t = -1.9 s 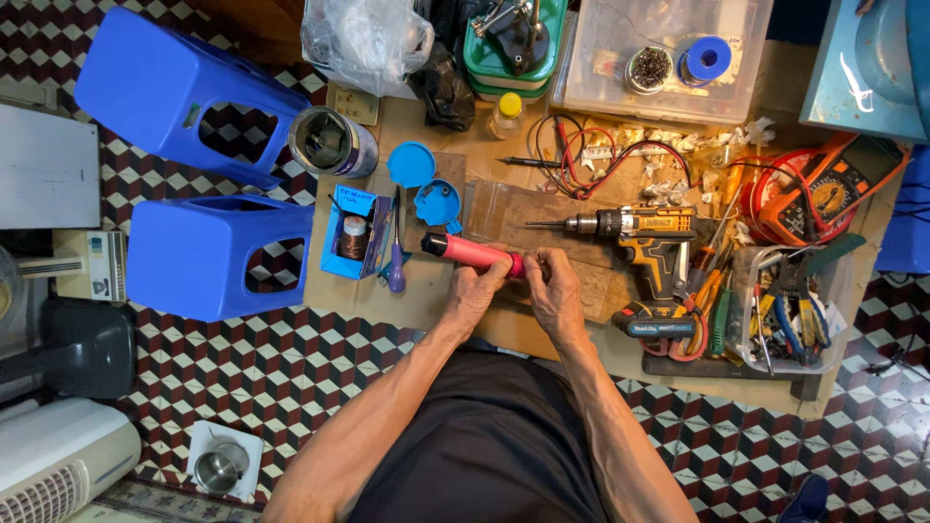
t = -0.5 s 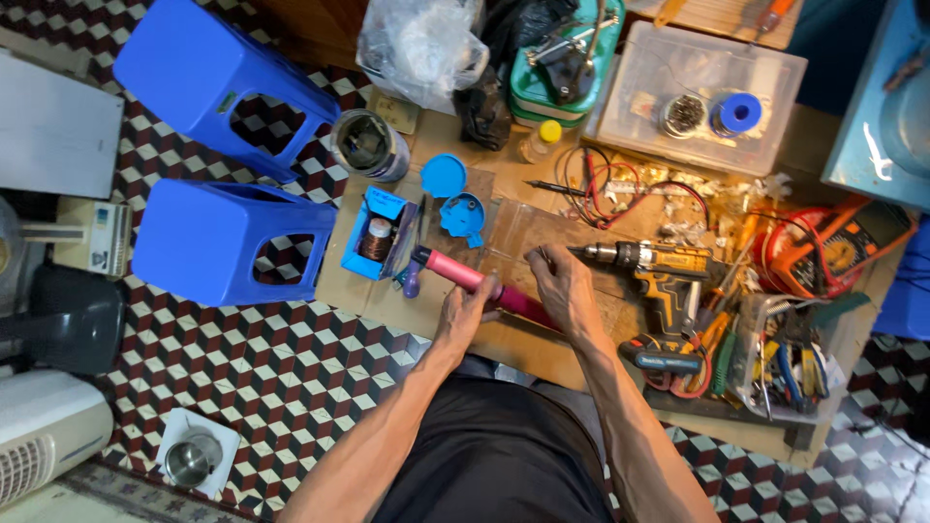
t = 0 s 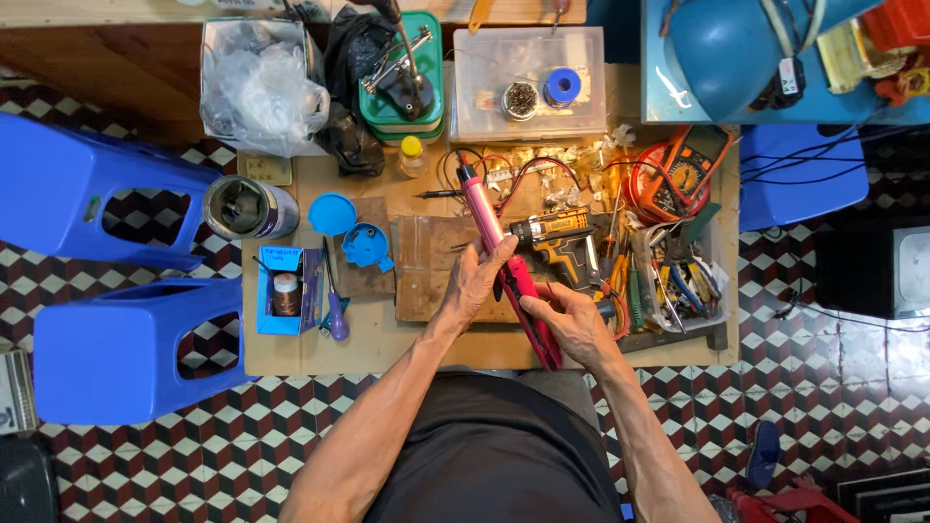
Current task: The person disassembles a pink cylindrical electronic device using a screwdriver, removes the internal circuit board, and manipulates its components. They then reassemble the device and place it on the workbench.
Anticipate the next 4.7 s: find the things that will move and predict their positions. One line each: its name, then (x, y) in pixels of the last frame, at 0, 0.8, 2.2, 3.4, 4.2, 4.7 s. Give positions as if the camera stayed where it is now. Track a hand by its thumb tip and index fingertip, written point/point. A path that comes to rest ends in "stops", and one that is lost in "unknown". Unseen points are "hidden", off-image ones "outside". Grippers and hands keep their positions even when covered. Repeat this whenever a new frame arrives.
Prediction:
pink hair styling iron: (503, 259) (519, 251) (490, 230) (535, 180) (522, 179) (521, 183)
pink plastic handle cover: (535, 312) (581, 284) (511, 272) stops
left hand: (509, 241)/(508, 249) (507, 228)/(516, 222) (467, 211)/(476, 207) (519, 164)/(520, 156) (503, 162)/(505, 157) (504, 166)/(505, 160)
right hand: (526, 303)/(523, 287) (593, 260)/(572, 275) (556, 289)/(554, 278) (612, 213)/(611, 206) (631, 190)/(613, 191) (630, 191)/(611, 192)

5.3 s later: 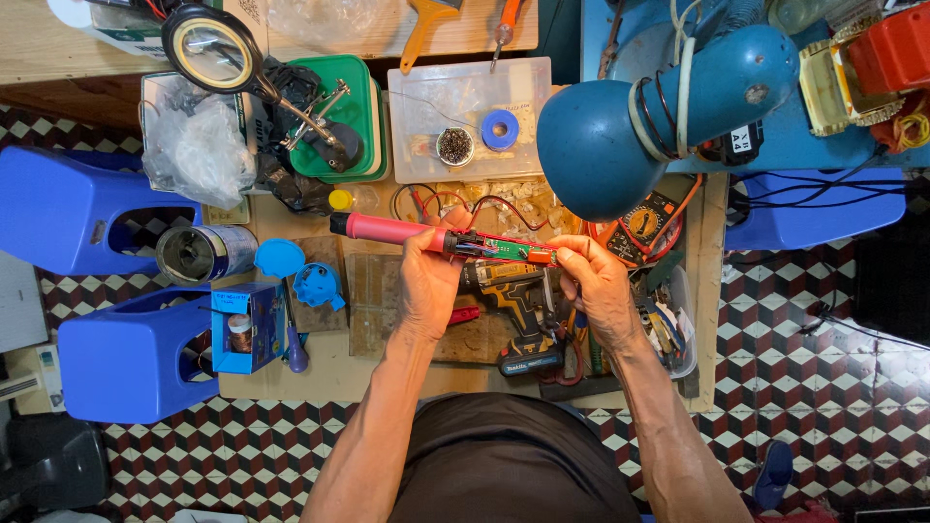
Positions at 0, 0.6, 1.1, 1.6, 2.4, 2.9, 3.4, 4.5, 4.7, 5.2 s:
pink hair styling iron: (449, 243) (448, 244) (448, 246) (448, 248) (437, 257) (439, 283) (437, 296) (435, 302) stops
blue-handled screwdriver: hidden hidden hidden hidden hidden (576, 307) (576, 313) (580, 331) stops
left hand: (429, 229)/(441, 220) (428, 234)/(447, 223) (428, 235)/(446, 220) (429, 238)/(445, 219) (413, 248)/(422, 234) (416, 274)/(425, 260) (413, 290)/(429, 277) (410, 292)/(417, 275) stops
right hand: (566, 251)/(550, 247) (563, 252)/(548, 247) (563, 252)/(548, 249) (563, 255)/(546, 251) (573, 266)/(565, 253) (580, 289)/(579, 278) (581, 292)/(576, 295) (583, 294)/(576, 305) (580, 296)/(573, 304) (574, 298)/(568, 301)

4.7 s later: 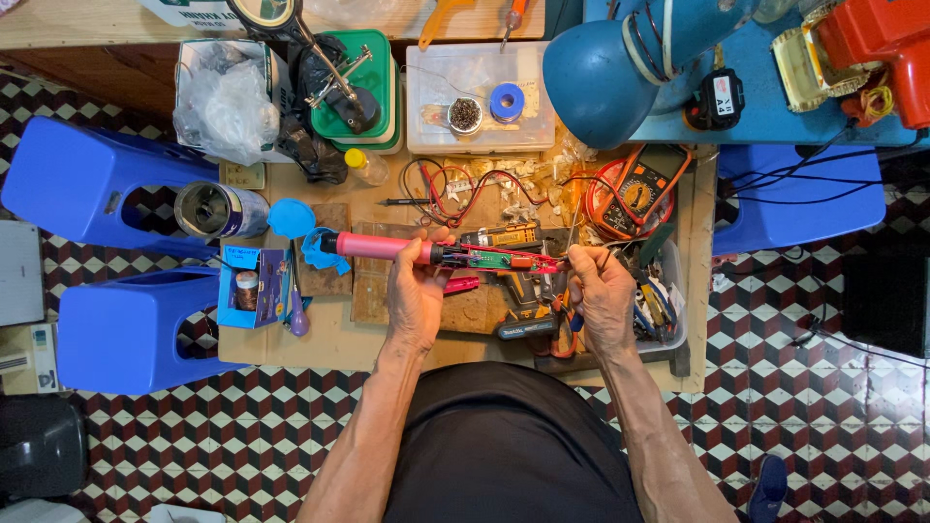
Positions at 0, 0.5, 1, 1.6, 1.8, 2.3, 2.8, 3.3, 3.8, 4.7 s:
pink hair styling iron: (437, 254) (435, 256) (435, 256) (435, 257) (438, 257) (441, 277) (438, 277) (430, 276) (380, 288) (286, 289)
blue-handled screwdriver: (574, 288) (573, 287) (572, 287) (572, 286) (572, 287) (571, 300) (567, 303) (562, 306) (512, 320) hidden
left hand: (414, 243)/(422, 231) (410, 245)/(419, 235) (409, 245)/(418, 236) (409, 244)/(422, 240) (411, 244)/(423, 249) (422, 254)/(428, 268) (418, 252)/(429, 270) (410, 255)/(419, 267) (365, 277)/(354, 257) (266, 280)/(266, 259)
right hand: (577, 251)/(570, 262) (571, 252)/(565, 257) (570, 255)/(565, 255) (570, 253)/(565, 254) (568, 253)/(563, 255) (551, 259)/(555, 245) (552, 259)/(554, 255) (541, 263)/(543, 257) (513, 297)/(512, 291) (494, 280)/(502, 283)

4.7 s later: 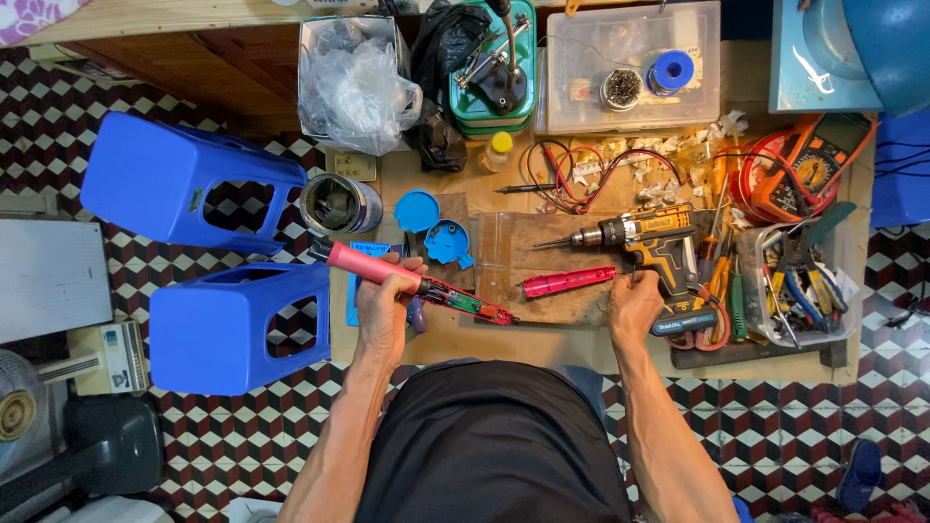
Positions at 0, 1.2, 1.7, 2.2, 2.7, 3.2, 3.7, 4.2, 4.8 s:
pink hair styling iron: (421, 286) (430, 308) (445, 336) (436, 313) (598, 216) (628, 214) (648, 203) (646, 215) (639, 238)
blue-handled screwdriver: hidden (533, 188) (534, 206) (486, 243) (663, 273) (680, 279) (696, 285) (711, 291) (685, 232)
left hand: (405, 277)/(396, 255) (405, 296)/(407, 285) (420, 329)/(421, 316) (414, 301)/(410, 285) (588, 189)/(591, 170) (626, 196)/(610, 190) (640, 187)/(632, 171) (651, 192)/(634, 187) (658, 219)/(641, 222)
right hand: (624, 269)/(631, 272) (507, 200)/(511, 192) (494, 194)/(492, 170) (464, 240)/(466, 232) (627, 276)/(641, 247) (695, 279)/(686, 270) (697, 263)/(699, 262) (675, 240)/(673, 244) (662, 175)/(649, 181)

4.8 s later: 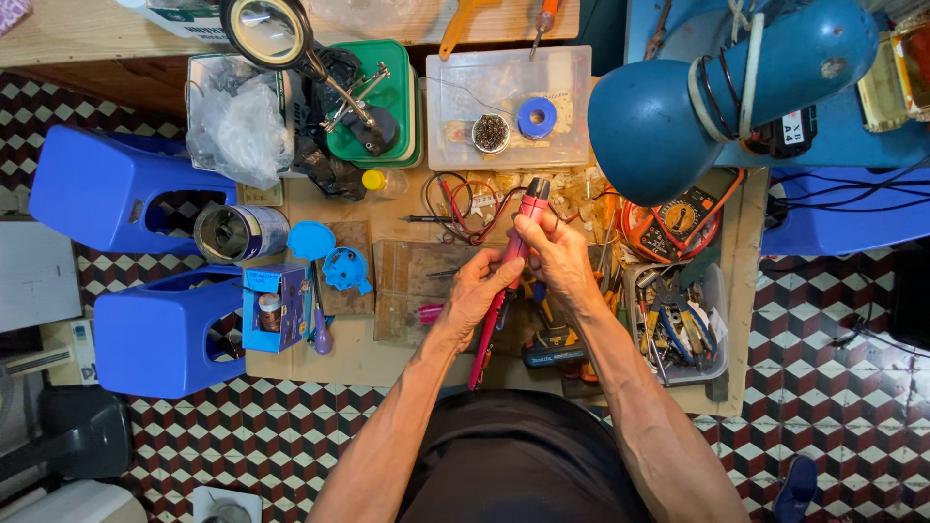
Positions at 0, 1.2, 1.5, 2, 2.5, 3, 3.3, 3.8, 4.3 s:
pink hair styling iron: (504, 279) (504, 289) (504, 287) (497, 283) (496, 289) (493, 292) (496, 290) (517, 281) (514, 244)
blue-handled screwdriver: (543, 276) (543, 278) (540, 282) (539, 285) (542, 291) (540, 296) (543, 294) (552, 293) (590, 301)
left hand: (518, 263)/(516, 259) (469, 296)/(514, 301) (463, 288)/(512, 302) (460, 284)/(509, 306) (463, 289)/(497, 301) (466, 292)/(491, 303) (469, 291)/(498, 312) (491, 286)/(518, 310) (493, 252)/(524, 266)
right hand: (521, 221)/(515, 224) (540, 213)/(524, 221) (543, 208)/(507, 227) (559, 204)/(522, 214) (528, 230)/(515, 235) (513, 233)/(522, 230) (531, 227)/(531, 240) (548, 220)/(543, 238) (560, 273)/(555, 277)

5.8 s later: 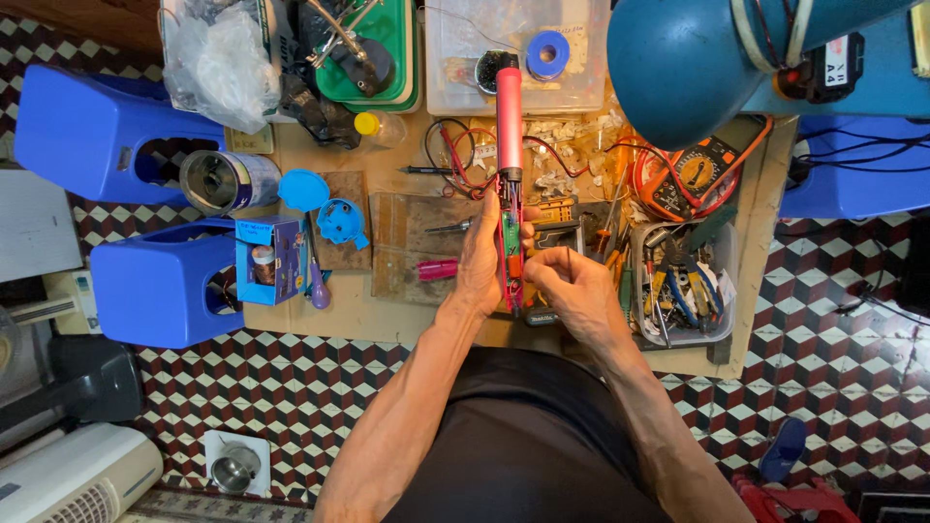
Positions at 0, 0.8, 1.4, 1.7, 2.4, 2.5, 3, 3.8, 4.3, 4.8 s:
blue-handled screwdriver: (570, 291) (576, 301) (576, 321) (568, 307) (553, 309) (553, 310) (551, 306) (546, 307) stops
right hand: (530, 267)/(528, 271) (549, 288)/(552, 283) (570, 289)/(558, 279) (568, 324)/(559, 286) (546, 321)/(545, 303) (546, 320)/(546, 302) (544, 317)/(545, 301) (540, 317)/(536, 301) stops

